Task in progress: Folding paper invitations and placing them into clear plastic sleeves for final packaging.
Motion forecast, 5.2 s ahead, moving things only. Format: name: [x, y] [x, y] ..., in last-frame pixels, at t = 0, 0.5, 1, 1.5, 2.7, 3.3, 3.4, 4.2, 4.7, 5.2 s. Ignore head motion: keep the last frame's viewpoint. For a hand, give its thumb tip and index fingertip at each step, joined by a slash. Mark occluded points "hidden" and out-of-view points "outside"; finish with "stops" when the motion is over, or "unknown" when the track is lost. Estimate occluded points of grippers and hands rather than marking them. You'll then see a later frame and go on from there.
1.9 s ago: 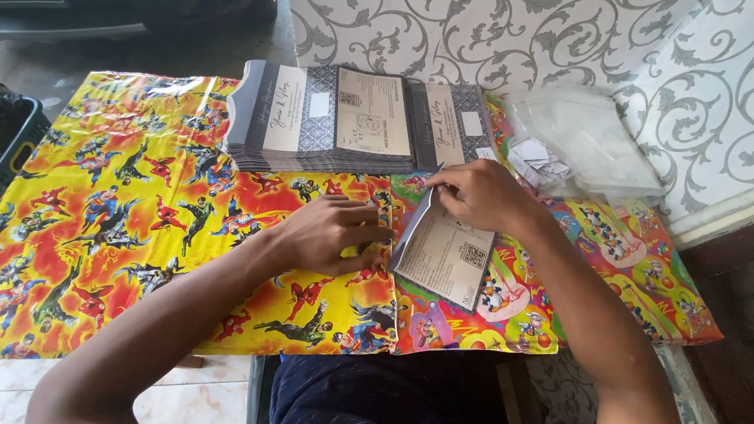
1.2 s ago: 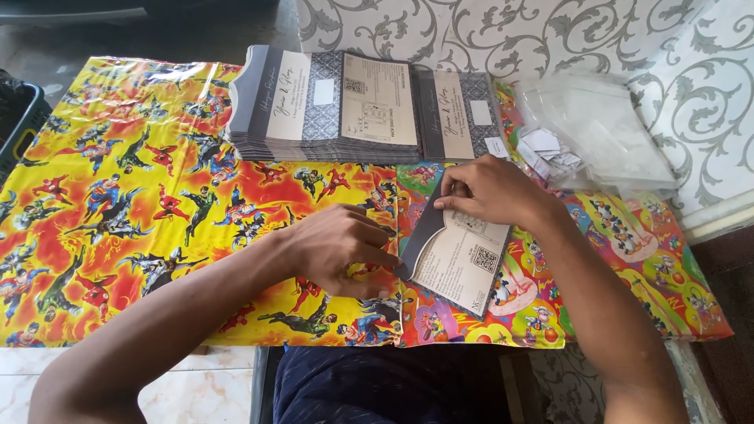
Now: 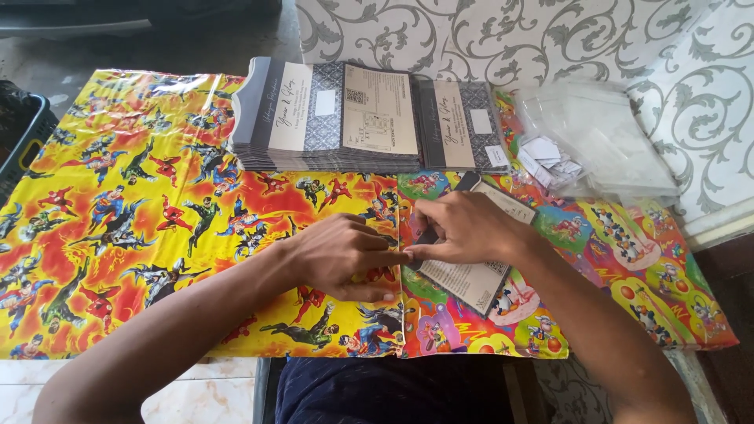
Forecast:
left hand: [396, 299]/[407, 264] [405, 291]/[403, 273] [404, 298]/[408, 264] [402, 304]/[408, 273] [407, 292]/[407, 277] [407, 291]/[406, 277] [406, 292]/[405, 279] [410, 288]/[408, 275] stops
right hand: [406, 258]/[426, 235] [407, 257]/[439, 237] [414, 247]/[452, 233] [409, 263]/[444, 241] [471, 173]/[505, 189] [476, 169]/[505, 190] [476, 172]/[504, 193] [462, 187]/[497, 209] [415, 242]/[463, 246] [407, 257]/[458, 254]

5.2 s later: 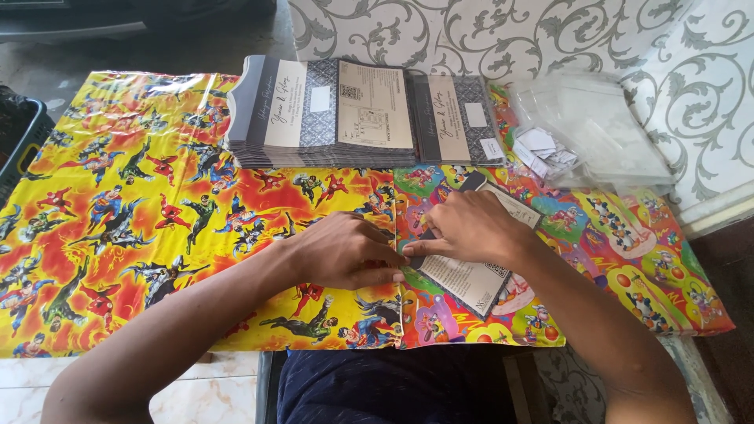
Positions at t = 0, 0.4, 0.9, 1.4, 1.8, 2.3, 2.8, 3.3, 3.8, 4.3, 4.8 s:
right hand: [403, 249]/[454, 245] [413, 236]/[470, 229] [462, 181]/[506, 192] [474, 165]/[501, 179] [471, 172]/[499, 195] [434, 206]/[476, 226] [402, 249]/[448, 254] [420, 228]/[467, 236] [447, 185]/[496, 200] [473, 168]/[500, 189] [477, 165]/[504, 182]

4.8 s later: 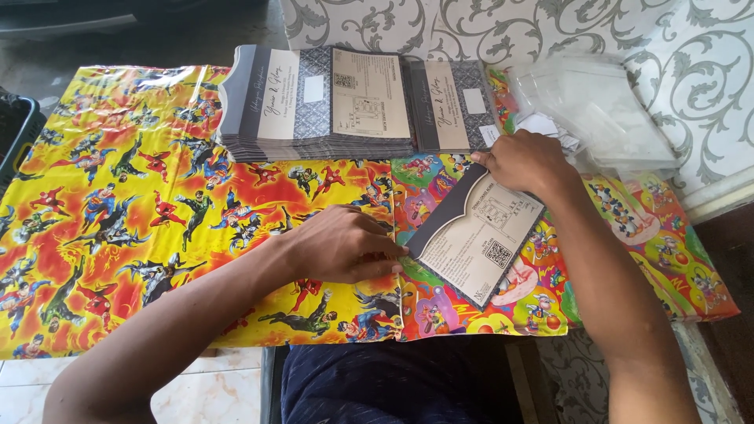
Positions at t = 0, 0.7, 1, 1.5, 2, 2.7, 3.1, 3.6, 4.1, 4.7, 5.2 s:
folded navy and cream paper invitation: [474, 234] [474, 234] [474, 235] [474, 235] [473, 235] [475, 238] [477, 239] [478, 239] [479, 240] [460, 179] [426, 147]
left hand: [405, 268]/[400, 259] [405, 267]/[401, 260] [404, 266]/[399, 260] [404, 267]/[399, 260] [403, 266]/[399, 259] [404, 268]/[401, 259] [403, 267]/[405, 253] [404, 270]/[405, 254] [402, 270]/[403, 253] [392, 231]/[395, 178] [375, 204]/[378, 161]
right hand: [476, 153]/[504, 169] [460, 173]/[497, 200] [426, 204]/[473, 226] [416, 222]/[462, 232] [464, 155]/[500, 173] [479, 191]/[476, 174] [478, 193]/[481, 183] [478, 196]/[474, 178] [481, 194]/[479, 181] [500, 104]/[492, 108] [492, 128]/[490, 120]

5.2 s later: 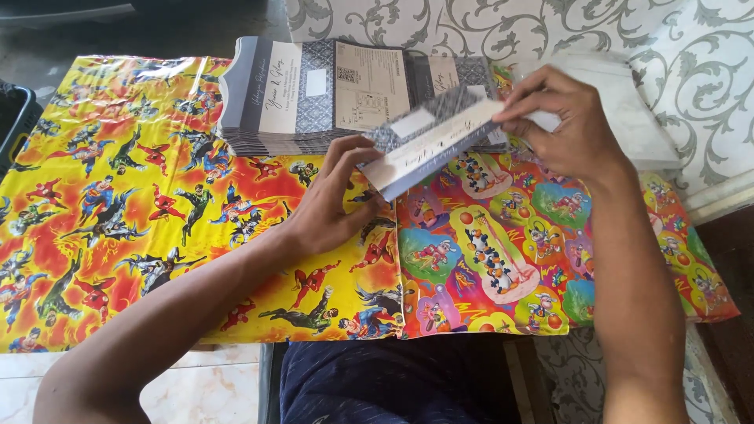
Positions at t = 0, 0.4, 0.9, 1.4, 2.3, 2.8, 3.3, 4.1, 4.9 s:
folded navy and cream paper invitation: [431, 144] [437, 176] [441, 186] stops
left hand: [379, 200]/[383, 157] [383, 222]/[399, 203] [393, 236]/[405, 221] [395, 254]/[400, 246] stops
right hand: [499, 125]/[497, 117] [496, 187]/[490, 188] [428, 233]/[459, 221] [407, 250]/[442, 234] [491, 210]/[519, 204] [515, 203]/[538, 192] [516, 202]/[529, 195] [506, 204]/[519, 201] [454, 229]/[468, 225]

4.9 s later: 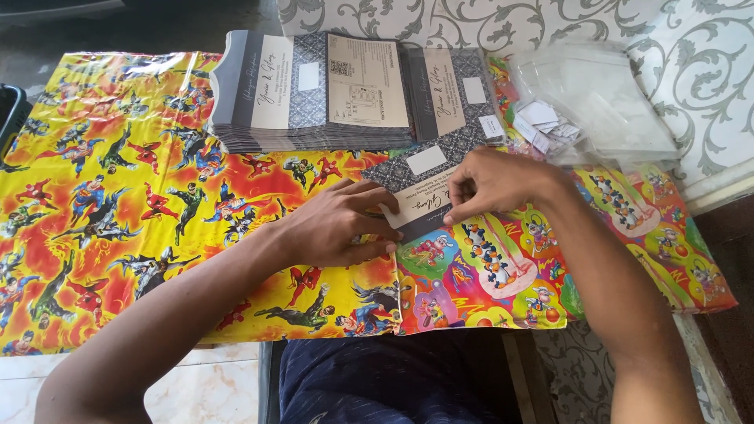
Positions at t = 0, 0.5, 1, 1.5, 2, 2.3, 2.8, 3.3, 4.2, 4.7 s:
folded navy and cream paper invitation: [438, 183] [438, 183] [453, 204] [466, 221] stops
left hand: [395, 249]/[394, 241] [395, 251]/[394, 241] [389, 240]/[392, 221] [390, 241]/[396, 222] [388, 239]/[392, 224] [384, 232]/[383, 220] [389, 230]/[388, 225] [387, 230]/[387, 225] [386, 231]/[384, 226] [387, 235]/[381, 232]
right hand: [450, 224]/[464, 219] [404, 241]/[422, 233] [425, 266]/[423, 224] [410, 209]/[419, 206] [412, 193]/[439, 188] [383, 201]/[419, 191] [405, 195]/[450, 189] [470, 159]/[501, 154] [477, 157]/[501, 158] [420, 184]/[447, 184]

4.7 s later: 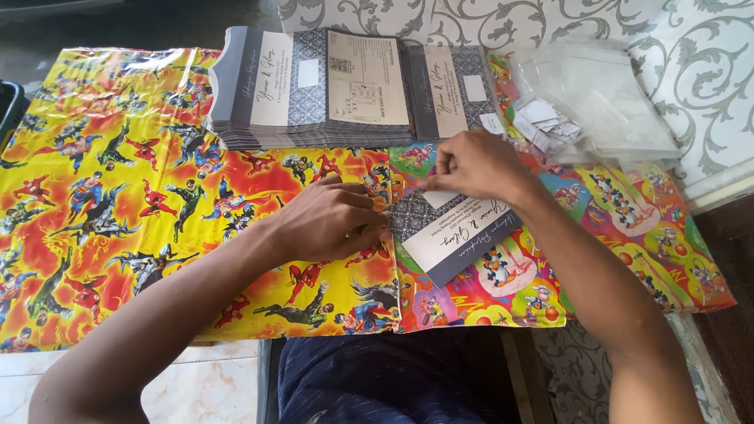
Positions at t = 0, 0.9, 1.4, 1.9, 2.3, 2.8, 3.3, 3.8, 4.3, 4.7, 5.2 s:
folded navy and cream paper invitation: [464, 218] [463, 217] [463, 216] [445, 201] [443, 202] [436, 172] [458, 163] [436, 160] [408, 147] [384, 134] [393, 120]
left hand: [386, 232]/[380, 229] [390, 233]/[375, 232] [387, 232]/[379, 229] [376, 206]/[365, 192] [374, 203]/[369, 180] [382, 194]/[388, 182] [384, 174]/[387, 165] [375, 158]/[380, 155] [343, 127]/[343, 128] [311, 98]/[313, 101] [370, 62]/[367, 71]
right hand: [420, 182]/[447, 181] [382, 198]/[418, 194] [464, 152]/[491, 155] [442, 196]/[453, 157] [443, 264]/[414, 195] [418, 172]/[425, 164] [392, 162]/[395, 160] [407, 139]/[420, 145] [453, 98]/[463, 109] [459, 105]/[472, 119] [419, 98]/[432, 109]

